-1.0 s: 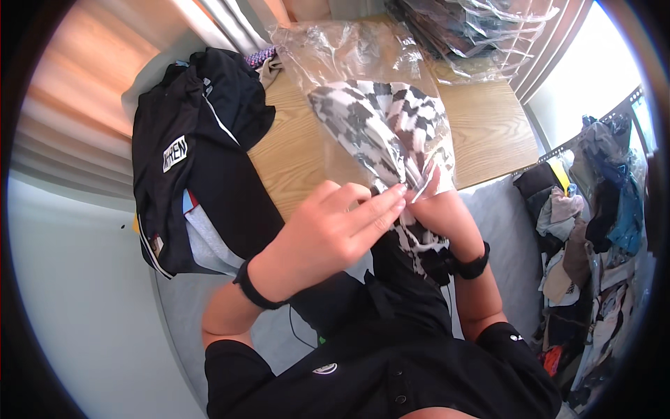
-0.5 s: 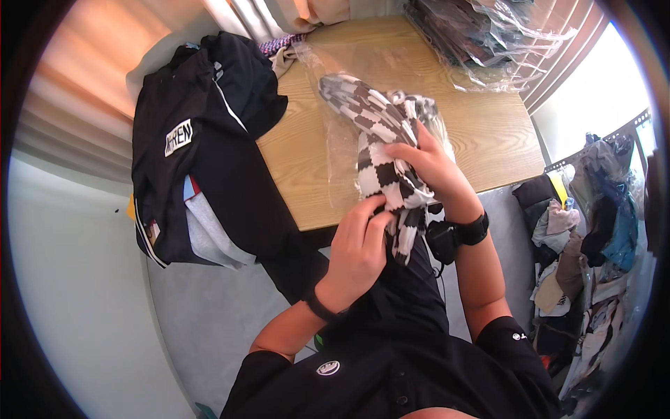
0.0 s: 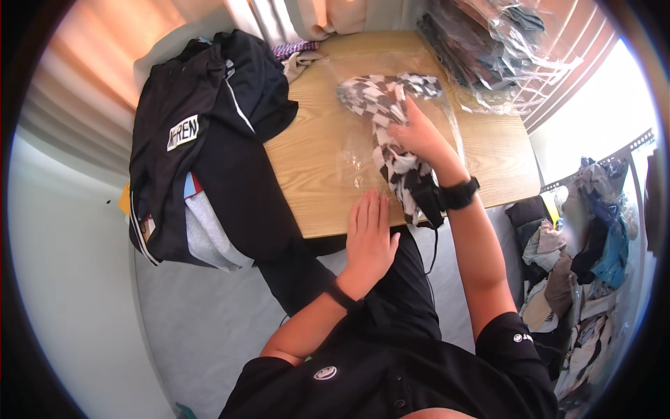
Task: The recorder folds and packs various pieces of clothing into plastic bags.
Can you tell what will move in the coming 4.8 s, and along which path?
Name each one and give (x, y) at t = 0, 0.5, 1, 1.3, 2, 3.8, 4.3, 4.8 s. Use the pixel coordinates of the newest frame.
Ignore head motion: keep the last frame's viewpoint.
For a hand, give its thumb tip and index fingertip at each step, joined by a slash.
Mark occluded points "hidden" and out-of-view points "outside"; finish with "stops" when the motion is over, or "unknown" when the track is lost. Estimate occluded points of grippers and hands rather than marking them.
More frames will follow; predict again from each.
checkered shorts: (393, 131) (373, 120) (373, 121) (380, 122) (395, 174) outside outside outside
clear plastic bag: (385, 124) (376, 127) (378, 131) (384, 130) (402, 179) (493, 4) (488, 1) (488, 1)
left hand: (394, 233)/(381, 196) (395, 237)/(387, 200) (382, 241)/(386, 208) (383, 232)/(394, 198) (418, 289)/(434, 280) (316, 99)/(323, 95) (322, 96)/(330, 93) (254, 109)/(243, 97)
right hand: (388, 122)/(397, 97) (391, 138)/(412, 102) (407, 167)/(416, 140) (423, 246)/(417, 242) (435, 233)/(421, 230) (537, 31)/(529, 28) (567, 141)/(559, 134) (439, 182)/(438, 179)

